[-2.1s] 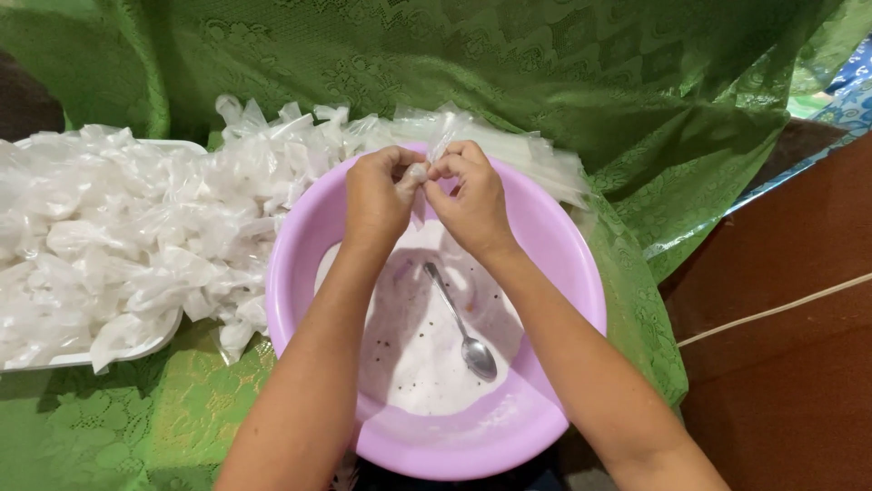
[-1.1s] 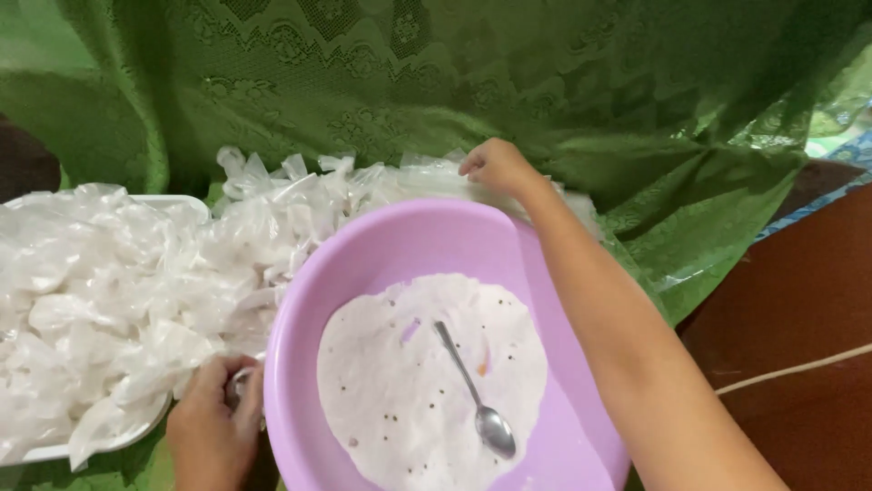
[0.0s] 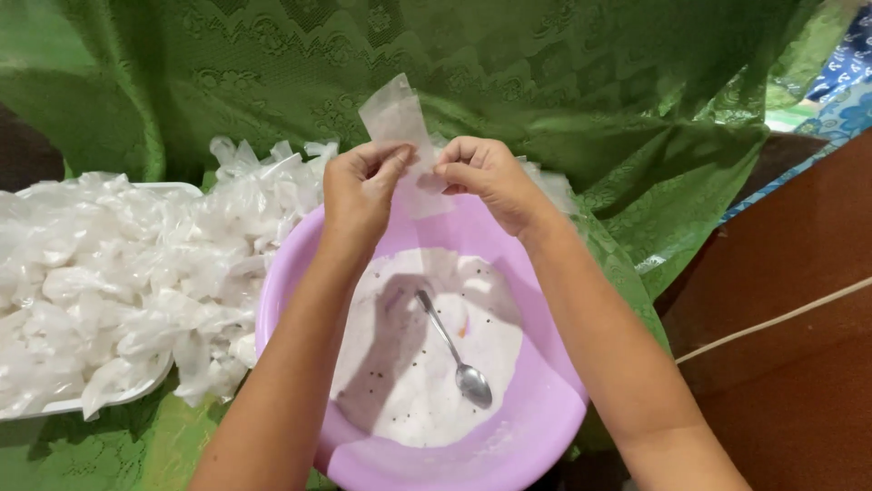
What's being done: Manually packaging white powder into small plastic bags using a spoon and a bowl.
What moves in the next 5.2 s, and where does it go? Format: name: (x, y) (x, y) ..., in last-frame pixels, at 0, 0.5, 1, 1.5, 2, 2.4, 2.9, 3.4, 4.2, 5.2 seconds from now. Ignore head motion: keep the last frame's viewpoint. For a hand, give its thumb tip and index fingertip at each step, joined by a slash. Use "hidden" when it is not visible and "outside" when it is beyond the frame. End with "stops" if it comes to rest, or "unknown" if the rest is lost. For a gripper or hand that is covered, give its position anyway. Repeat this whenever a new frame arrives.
metal spoon: (456, 357) (456, 357) (456, 357) (456, 357) (456, 357) (454, 331) (427, 279) (485, 203) (483, 160) (496, 357)
small clear plastic bag: (416, 166) (452, 228) (470, 251) (471, 247) (410, 240) (365, 246) (371, 238) (405, 228) (427, 241) (390, 326)
small clear plastic bag: (395, 123) (413, 164) (389, 111) (407, 155) hidden hidden hidden hidden hidden hidden
left hand: (412, 149)/(414, 145) (420, 183)/(390, 196) (349, 82)/(337, 82) (416, 227)/(404, 151) (404, 192)/(385, 179) (362, 177)/(353, 173) (379, 206)/(373, 186) (412, 234)/(404, 194) (432, 242)/(426, 205) (391, 331)/(390, 303)
right hand: (434, 174)/(435, 170) (439, 185)/(438, 190) (483, 169)/(477, 170) (463, 181)/(461, 183) (444, 318)/(439, 301) (437, 319)/(437, 295) (439, 247)/(434, 252) (517, 166)/(508, 168) (513, 120)/(508, 121) (532, 325)/(518, 313)

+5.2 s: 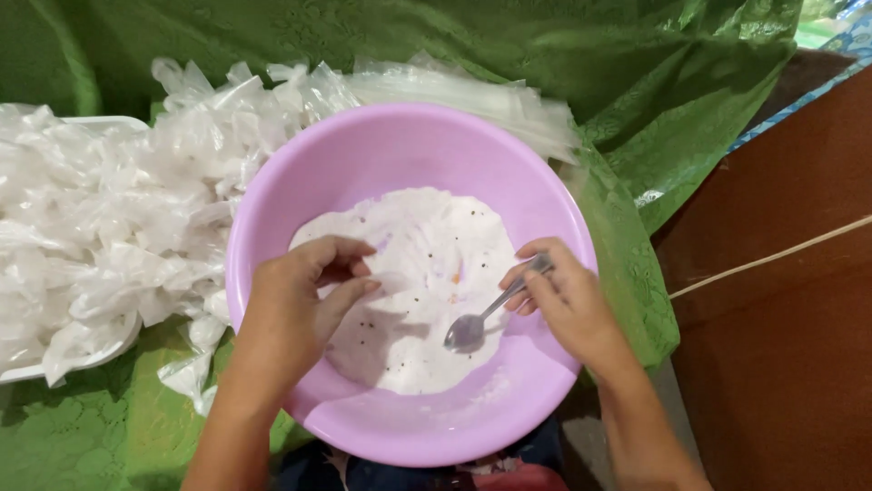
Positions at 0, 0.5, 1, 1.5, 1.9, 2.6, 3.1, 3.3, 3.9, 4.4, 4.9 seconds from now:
metal spoon: (492, 308) (482, 291) (528, 213) (522, 219) (546, 134) (534, 67) (521, 43) (538, 34) (542, 58) (522, 47) (515, 119)
small clear plastic bag: (375, 280) (367, 249) (401, 206) (399, 182) (396, 183) (403, 180) (416, 182) (426, 213) (417, 224) (410, 227) (397, 197)
left hand: (377, 286)/(374, 255) (359, 236)/(358, 227) (404, 130)/(385, 112) (406, 162)/(389, 151) (427, 173)/(397, 135) (411, 166)/(409, 127) (427, 174)/(417, 128) (431, 190)/(434, 128) (433, 196)/(428, 137) (428, 183)/(424, 123) (398, 157)/(387, 102)
right hand: (530, 273)/(515, 259) (522, 252)/(509, 245) (600, 168)/(597, 148) (591, 171)/(589, 152) (638, 95)/(643, 71) (620, 27)/outside outside outside (616, 6)/outside outside (608, 73)/(602, 62)

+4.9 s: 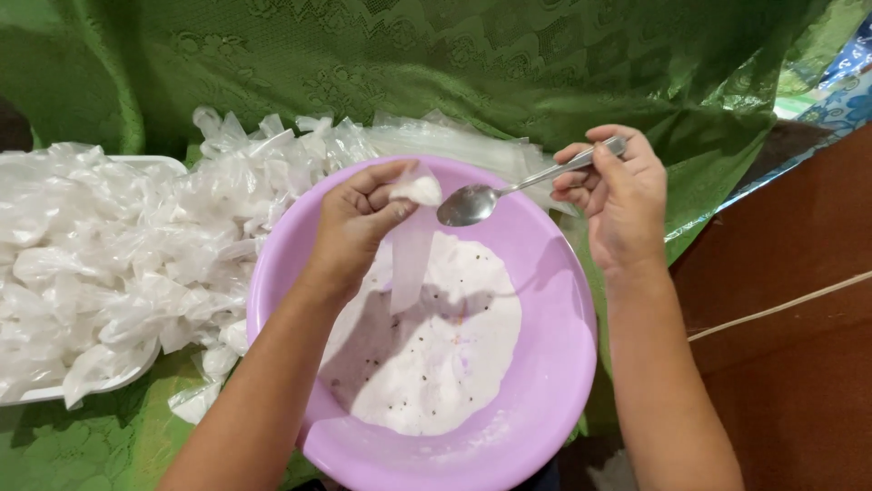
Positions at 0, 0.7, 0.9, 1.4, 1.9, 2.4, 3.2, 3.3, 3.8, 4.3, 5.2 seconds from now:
metal spoon: (522, 184) (467, 308) (506, 248) (545, 172) (526, 150) (441, 313) stops
small clear plastic bag: (411, 243) (396, 232) (405, 236) (414, 247) (422, 247) (419, 252) (436, 235) (435, 234) (434, 224) (456, 139) (399, 175)
left hand: (415, 207)/(408, 159) (409, 209)/(405, 182) (415, 220)/(410, 185) (419, 235)/(423, 205) (426, 232)/(427, 200) (426, 234)/(426, 201) (441, 207)/(438, 191) (445, 197)/(444, 180) (463, 240)/(467, 233) (405, 170)/(395, 162) (411, 161)/(409, 153)
right hand: (603, 145)/(598, 135) (504, 259)/(492, 254) (566, 207)/(557, 200) (636, 125)/(629, 123) (610, 90)/(596, 93) (494, 222)/(483, 209) (464, 190)/(462, 138) (460, 188)/(459, 177) (451, 199)/(456, 199) (542, 105)/(539, 112) (409, 201)/(423, 174)

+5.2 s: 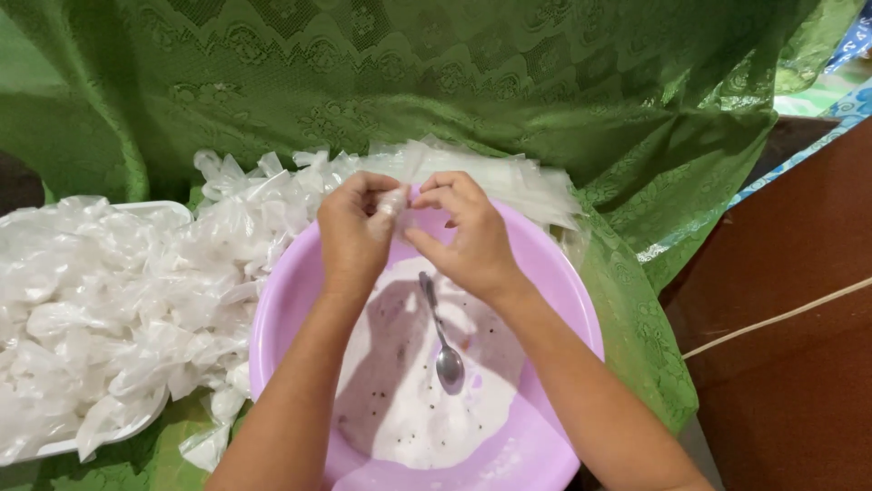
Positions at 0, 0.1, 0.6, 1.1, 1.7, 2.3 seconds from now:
small clear plastic bag: (392, 207) (408, 215) (309, 134) hidden hidden (314, 163)
small clear plastic bag: hidden hidden hidden (406, 157) (424, 162) (419, 248)
left hand: (403, 194)/(401, 186) (417, 204)/(418, 203) (318, 121)/(316, 135) (340, 152)/(340, 149) (387, 151)/(382, 146) (415, 210)/(415, 198)
right hand: (403, 234)/(414, 207) (416, 224)/(419, 220) (471, 191)/(471, 190) (487, 192)/(488, 187) (450, 214)/(464, 178) (450, 193)/(445, 194)

